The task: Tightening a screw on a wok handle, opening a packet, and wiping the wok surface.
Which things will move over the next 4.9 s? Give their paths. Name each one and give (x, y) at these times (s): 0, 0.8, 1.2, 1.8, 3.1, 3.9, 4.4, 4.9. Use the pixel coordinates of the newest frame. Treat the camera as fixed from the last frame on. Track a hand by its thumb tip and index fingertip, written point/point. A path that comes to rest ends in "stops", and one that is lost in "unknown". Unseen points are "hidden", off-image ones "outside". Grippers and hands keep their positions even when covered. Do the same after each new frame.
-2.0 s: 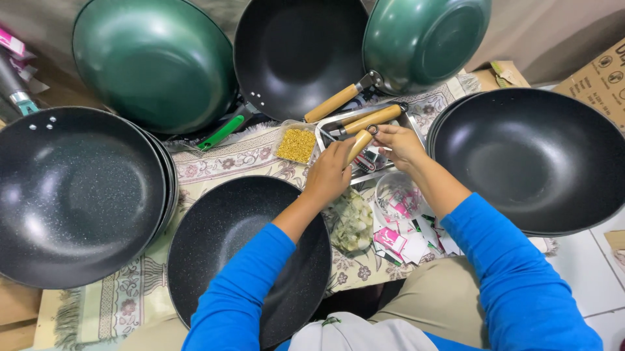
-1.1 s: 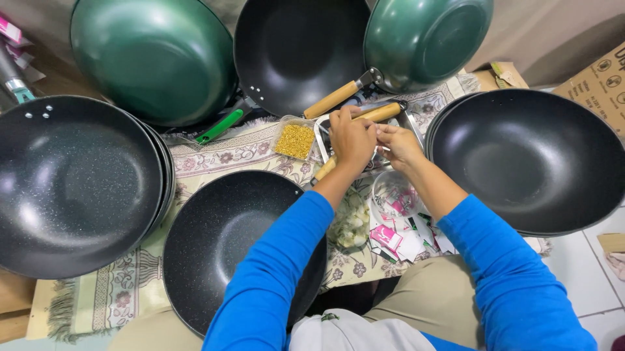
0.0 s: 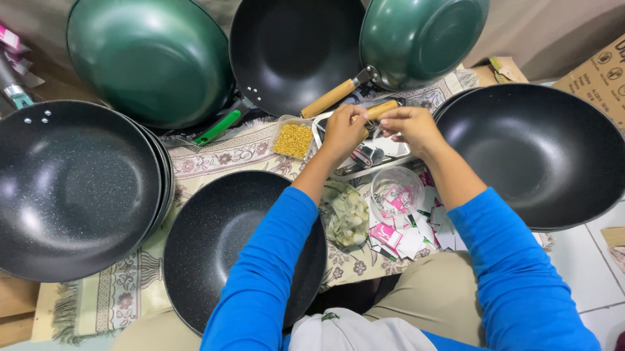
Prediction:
left hand: (368, 116)/(366, 117) (367, 120)/(365, 110) (367, 123)/(361, 108) (368, 124)/(361, 109) (365, 129)/(358, 115) (367, 129)/(359, 115) (367, 128)/(365, 117) (372, 123)/(369, 126)

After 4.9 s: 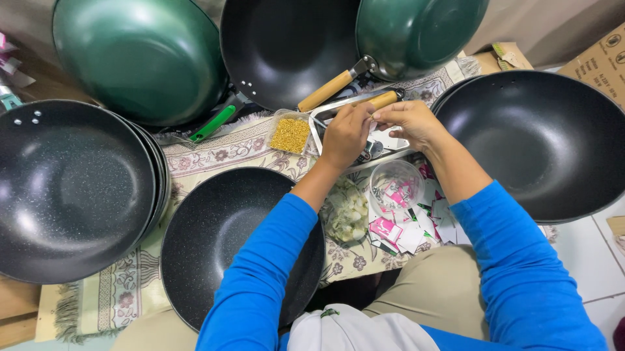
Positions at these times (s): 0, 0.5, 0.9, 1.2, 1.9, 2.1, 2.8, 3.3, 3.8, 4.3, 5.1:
black speckled wok with wooden handle: (242, 251) (242, 251) (242, 251) (242, 251) (242, 251) (242, 251) (242, 251) (242, 251) (242, 236) (244, 231) (246, 229)
crumpled pale green cloth: (345, 211) (345, 211) (345, 211) (345, 211) (345, 211) (345, 211) (345, 211) (345, 211) (345, 211) (328, 193) (332, 120)
small clear plastic packet: (372, 122) (372, 120) (368, 122) (368, 121) (368, 119) (369, 120) (370, 115) (370, 109) hidden hidden hidden
left hand: (373, 114)/(370, 117) (371, 116)/(371, 114) (366, 118)/(354, 107) (367, 118)/(350, 109) (366, 116)/(352, 105) (367, 117)/(352, 105) (364, 115)/(350, 105) (359, 111)/(350, 99) (316, 160)/(308, 142) (319, 174)/(304, 148) (321, 173)/(305, 148)
right hand: (375, 117)/(375, 116) (370, 118)/(371, 117) (370, 114)/(369, 112) (369, 112)/(369, 111) (371, 108)/(372, 109) (370, 109)/(370, 108) (375, 110)/(376, 112) (375, 103)/(374, 104) (348, 150)/(347, 141) (342, 179)/(328, 167) (358, 100)/(356, 81)

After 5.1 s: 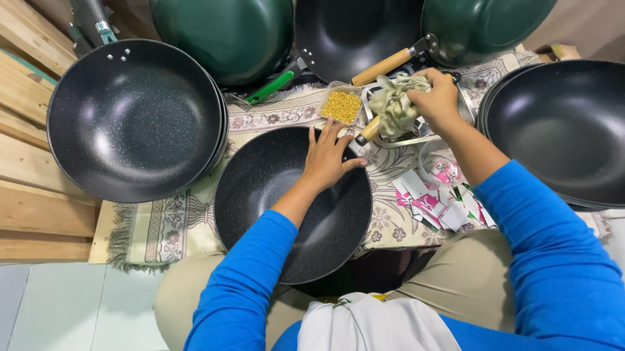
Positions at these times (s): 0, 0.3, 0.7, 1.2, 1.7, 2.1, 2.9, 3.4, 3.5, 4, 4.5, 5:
crumpled pale green cloth: (396, 104) (359, 127) (363, 125) (361, 133) (359, 129) (346, 120) (391, 97) (390, 91) (391, 88) (353, 125) (392, 88) (351, 128)
left hand: (365, 163)/(351, 139) (367, 165)/(349, 140) (366, 166)/(351, 140) (368, 166)/(344, 123) (361, 142)/(342, 106) (347, 121)/(330, 99) (371, 165)/(355, 134) (365, 166)/(352, 140) stops
right hand: (408, 97)/(409, 79) (360, 131)/(363, 112) (363, 123)/(372, 102) (356, 129)/(364, 113) (355, 97)/(366, 91) (344, 125)/(338, 102) (394, 109)/(392, 88) (384, 98)/(384, 92) (384, 99)/(387, 93) (348, 137)/(344, 127) (399, 83)/(399, 80) (350, 135)/(348, 127)

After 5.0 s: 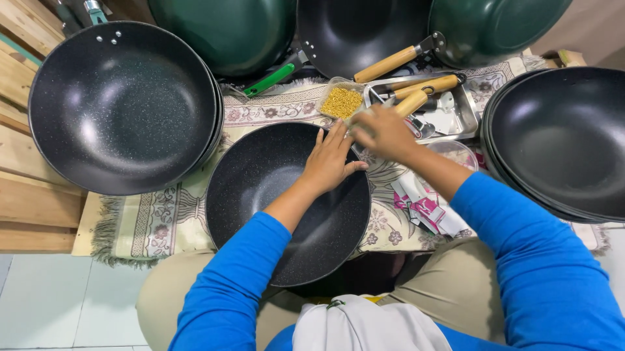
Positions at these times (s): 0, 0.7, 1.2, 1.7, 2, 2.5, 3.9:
black speckled wok with wooden handle: (288, 204) (293, 201) (320, 176) (319, 176) (320, 177) (321, 178) (315, 172)
crumpled pale green cloth: (359, 125) (372, 128) (391, 104) (371, 108) (339, 122) (345, 171) (300, 110)
left hand: (367, 166)/(355, 136) (350, 158)/(330, 117) (305, 147)/(297, 102) (304, 148)/(296, 103) (315, 141)/(310, 106) (337, 186)/(342, 155) (307, 112)/(308, 114)
right hand: (354, 132)/(351, 123) (381, 143)/(362, 116) (404, 120)/(387, 96) (376, 128)/(364, 118) (355, 134)/(346, 119) (355, 168)/(345, 167) (398, 122)/(384, 113)

